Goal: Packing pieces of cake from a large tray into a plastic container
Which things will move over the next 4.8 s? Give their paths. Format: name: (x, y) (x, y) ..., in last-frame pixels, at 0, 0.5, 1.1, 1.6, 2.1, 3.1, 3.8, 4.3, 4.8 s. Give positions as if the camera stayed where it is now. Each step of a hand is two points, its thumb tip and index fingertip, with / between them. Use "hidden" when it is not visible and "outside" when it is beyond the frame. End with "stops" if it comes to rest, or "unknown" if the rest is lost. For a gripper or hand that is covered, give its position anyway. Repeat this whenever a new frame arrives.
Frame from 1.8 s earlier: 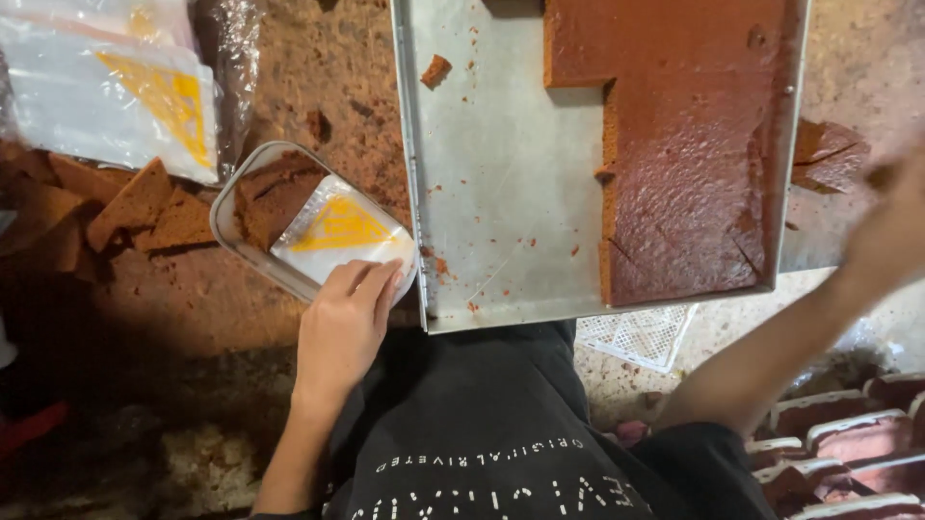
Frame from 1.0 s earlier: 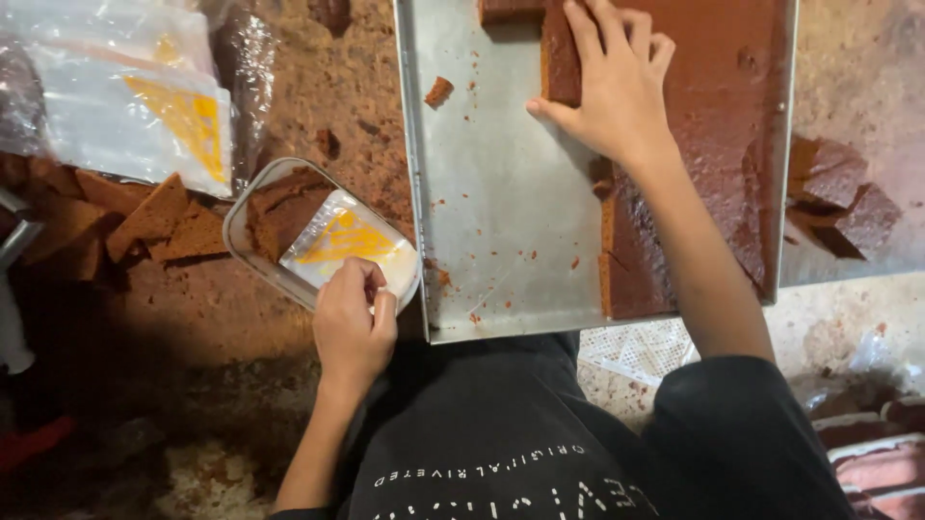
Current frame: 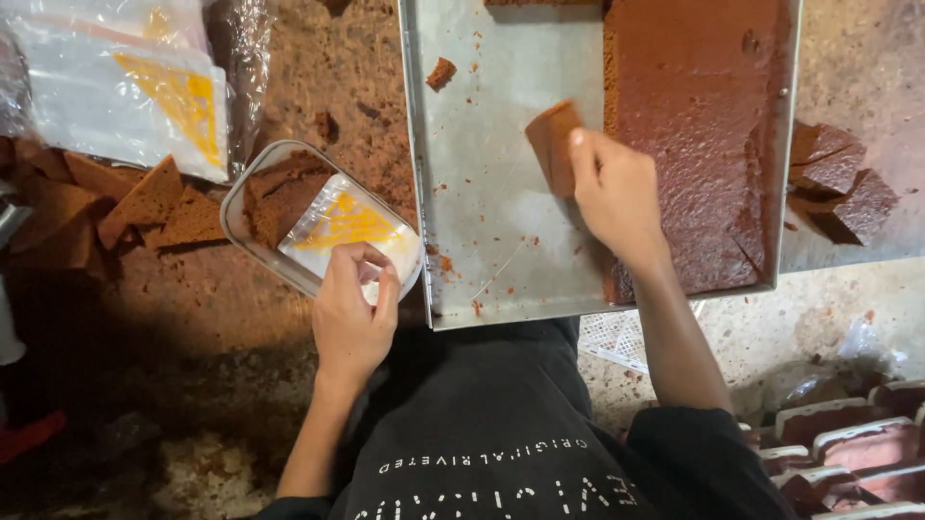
triangular cake slice: (585, 188) (585, 181) (436, 258) (553, 78) hidden hidden hidden hidden hidden
triangular cake slice: (554, 142) (556, 140) (556, 140) (556, 140) (526, 143) (425, 231) (419, 225) hidden hidden
triangular cake slice: hidden hidden hidden hidden hidden hidden outside outside (506, 2)
clear bag with yellow print: (348, 233) (354, 231) (365, 172) (534, 78) hidden hidden hidden hidden hidden
clear bag with yellow print: hidden hidden hidden (346, 237) (350, 232) (340, 175) (433, 238) hidden hidden
left hand: (388, 268)/(376, 262) (383, 267)/(392, 260) (416, 228)/(430, 189) (424, 292)/(421, 270) (380, 273)/(367, 273) (401, 236)/(397, 181) (480, 320)/(510, 287) (416, 264)/(368, 296) (380, 282)/(383, 270)
right hand: (570, 137)/(578, 175) (563, 188)/(568, 142) (456, 291)/(442, 261) (595, 200)/(587, 127) (521, 142)/(551, 110) (460, 258)/(442, 249) (469, 240)/(458, 202) (453, 4)/outside unknown

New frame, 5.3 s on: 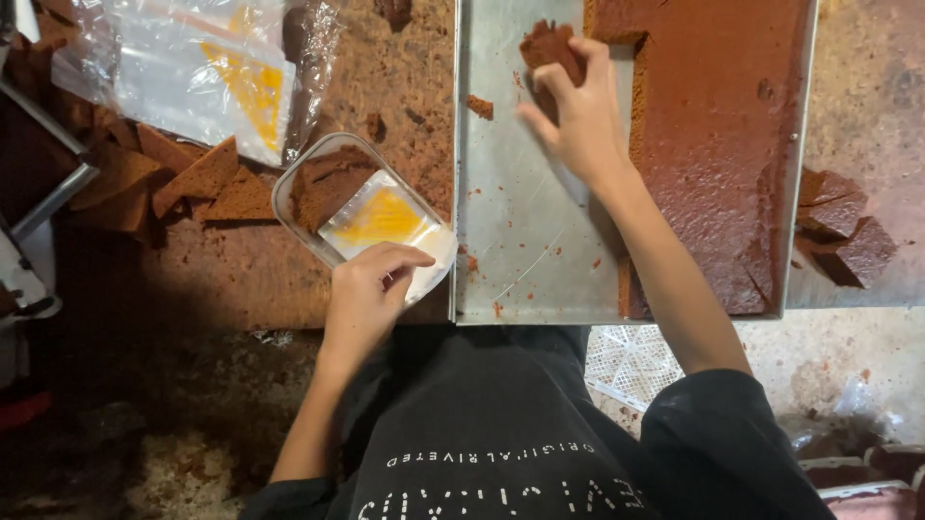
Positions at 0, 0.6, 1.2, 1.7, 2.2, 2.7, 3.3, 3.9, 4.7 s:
triangular cake slice: (556, 61) (575, 206) (474, 249) hidden hidden hidden hidden hidden hidden
triangular cake slice: (542, 46) (529, 165) (529, 165) (529, 165) (549, 164) (551, 182) (552, 186) (560, 190) (460, 251)
clear bag with yellow print: (384, 228) (391, 224) (433, 163) hidden hidden hidden hidden hidden hidden
clear bag with yellow print: hidden hidden hidden (387, 222) (394, 227) (393, 230) (398, 224) (395, 222) (391, 183)
left hand: (407, 273)/(431, 260) (419, 260)/(430, 233) (454, 248)/(479, 194) (447, 269)/(442, 250) (447, 271)/(409, 293) (437, 301)/(432, 275) (445, 264)/(411, 249) (420, 260)/(406, 256) (435, 242)/(454, 192)
right hand: (514, 117)/(536, 93) (576, 223)/(610, 189) (497, 277)/(492, 256) (626, 163)/(669, 137) (524, 188)/(545, 173) (543, 201)/(578, 170) (549, 202)/(585, 170) (556, 212)/(600, 177) (472, 282)/(469, 240)

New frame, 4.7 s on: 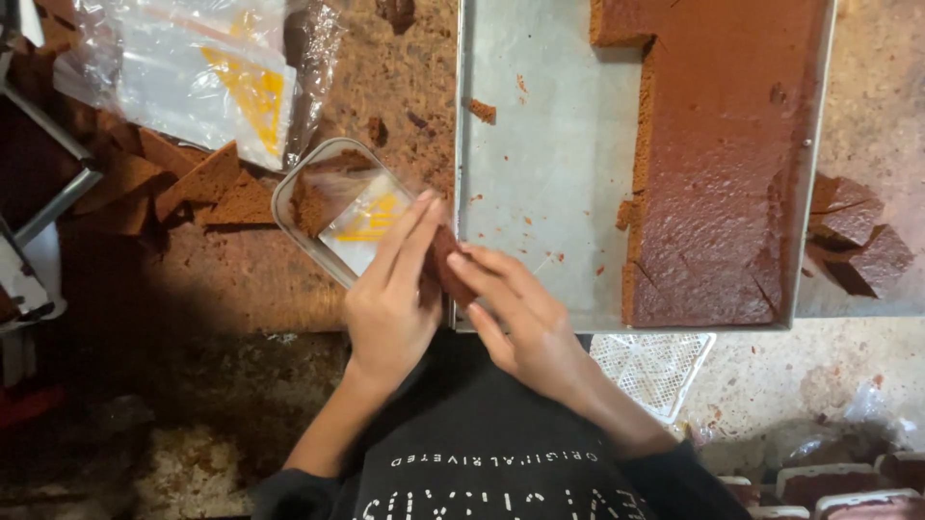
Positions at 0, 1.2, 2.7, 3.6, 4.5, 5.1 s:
triangular cake slice: (617, 22) (596, 1) (493, 242) (508, 220) hidden hidden
triangular cake slice: hidden hidden (497, 304) hidden (537, 207) (553, 233)
clear bag with yellow print: hidden (379, 232) (412, 165) (503, 225) hidden hidden
clear bag with yellow print: hidden hidden hidden (387, 245) (386, 235) (385, 226)
left hand: (424, 254)/(441, 205) (419, 260)/(393, 286) (448, 254)/(468, 190) (524, 311)/(562, 290) (437, 276)/(402, 293) (402, 276)/(428, 263)
right hand: (462, 295)/(458, 253) (590, 15)/outside (504, 276)/(526, 244) (532, 269)/(547, 244) (528, 252)/(542, 229) (530, 226)/(579, 216)

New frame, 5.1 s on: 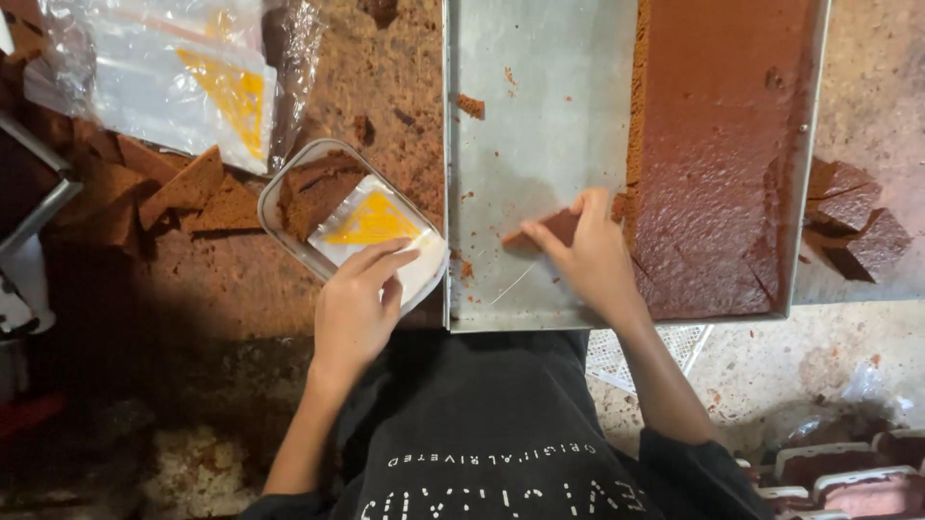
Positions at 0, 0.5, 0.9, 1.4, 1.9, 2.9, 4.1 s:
large brown cake slab: (720, 159) (720, 159) (720, 159) (720, 159) (712, 155) (711, 142) (711, 142)
triangular cake slice: (549, 231) (445, 271) (465, 245) hidden hidden hidden hidden
triangular cake slice: hidden hidden hidden hidden hidden (581, 188) (557, 216)
clear bag with yellow print: (376, 231) (374, 204) (482, 270) hidden hidden hidden hidden
left hand: (397, 279)/(422, 266) (406, 268)/(416, 203) (519, 350)/(552, 320) (526, 302)/(511, 252) (527, 302)/(514, 257) (428, 284)/(423, 278) (416, 263)/(395, 273)
right hand: (525, 224)/(575, 212) (484, 295)/(466, 274) (519, 268)/(513, 221) (728, 232)/(800, 217) (756, 255)/(776, 271) (567, 222)/(585, 199) (563, 239)/(573, 201)

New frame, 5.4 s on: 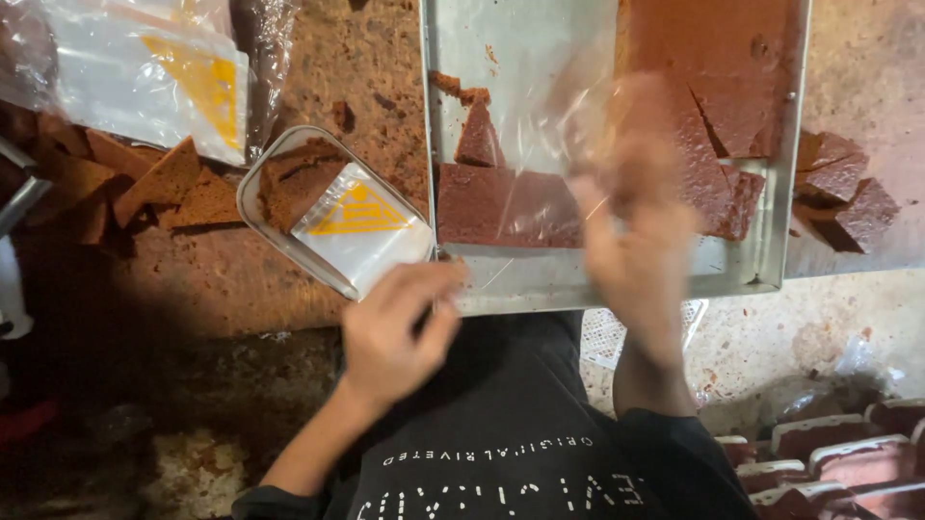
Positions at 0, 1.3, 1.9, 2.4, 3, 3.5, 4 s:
triangular cake slice: (528, 209) (486, 246) (545, 223) hidden hidden hidden hidden
triangular cake slice: hidden hidden hidden (503, 202) (528, 241) (523, 253) (526, 262)
triangular cake slice: hidden hidden hidden (492, 177) (504, 196) stops
clear bag with yellow print: (361, 224) (365, 210) (522, 238) hidden hidden hidden hidden
left hand: (464, 293)/(465, 270) (410, 261)/(428, 219) (478, 314)/(500, 295) (437, 250)/(392, 278) (433, 261)/(412, 260) (398, 260)/(385, 260) (409, 247)/(390, 215)
right hand: (580, 196)/(597, 177) (476, 272)/(529, 222) (543, 245)/(554, 244) (497, 231)/(523, 206) (538, 259)/(522, 219) (526, 257)/(534, 238) (514, 292)/(532, 237)

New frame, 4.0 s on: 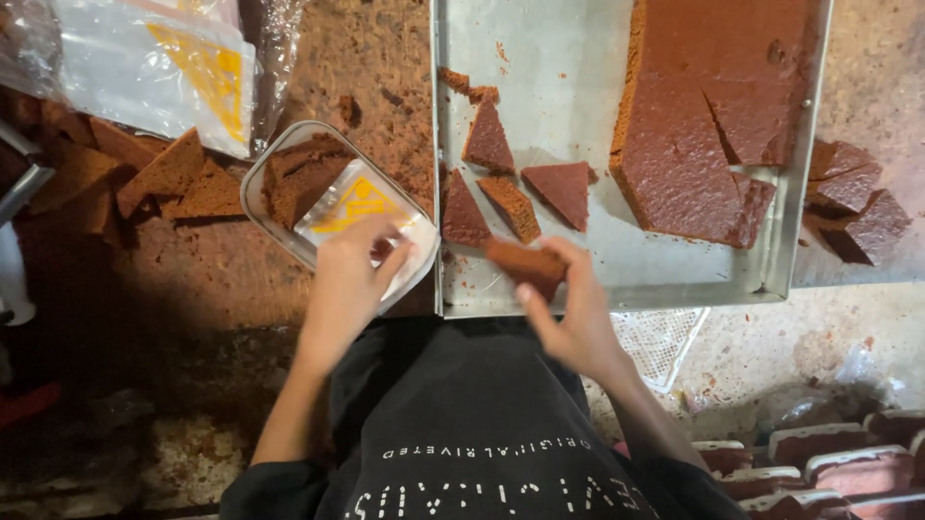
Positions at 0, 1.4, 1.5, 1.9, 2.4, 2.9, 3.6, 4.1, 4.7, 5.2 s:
triangular cake slice: (528, 266) (461, 236) (456, 279) (424, 300) hidden hidden hidden hidden hidden hidden
triangular cake slice: (461, 215) (461, 215) (461, 215) (461, 215) (461, 215) (465, 175) (487, 220) (524, 215) (486, 230) (456, 227)
clear bag with yellow print: (363, 212) (429, 201) (421, 301) (391, 304) (499, 330) hidden hidden hidden hidden hidden
clear bag with yellow print: hidden (362, 230) (362, 230) (362, 230) (362, 230) (364, 214) (366, 219) (366, 220) (361, 219) (474, 244)
left hand: (410, 247)/(392, 214) (472, 283)/(488, 257) (501, 353)/(525, 343) (487, 339)/(497, 312) (484, 348)/(504, 335) (437, 252)/(392, 274) (397, 260)/(379, 262) (415, 243)/(378, 272) (392, 267)/(410, 248) (494, 330)/(524, 312)
right hand: (515, 295)/(535, 240) (472, 272)/(479, 251) (483, 247)/(510, 216) (489, 320)/(460, 270) (507, 280)/(490, 284) (466, 237)/(457, 198) (483, 250)/(507, 203) (529, 226)/(541, 196) (489, 262)/(517, 230) (476, 245)/(497, 203)

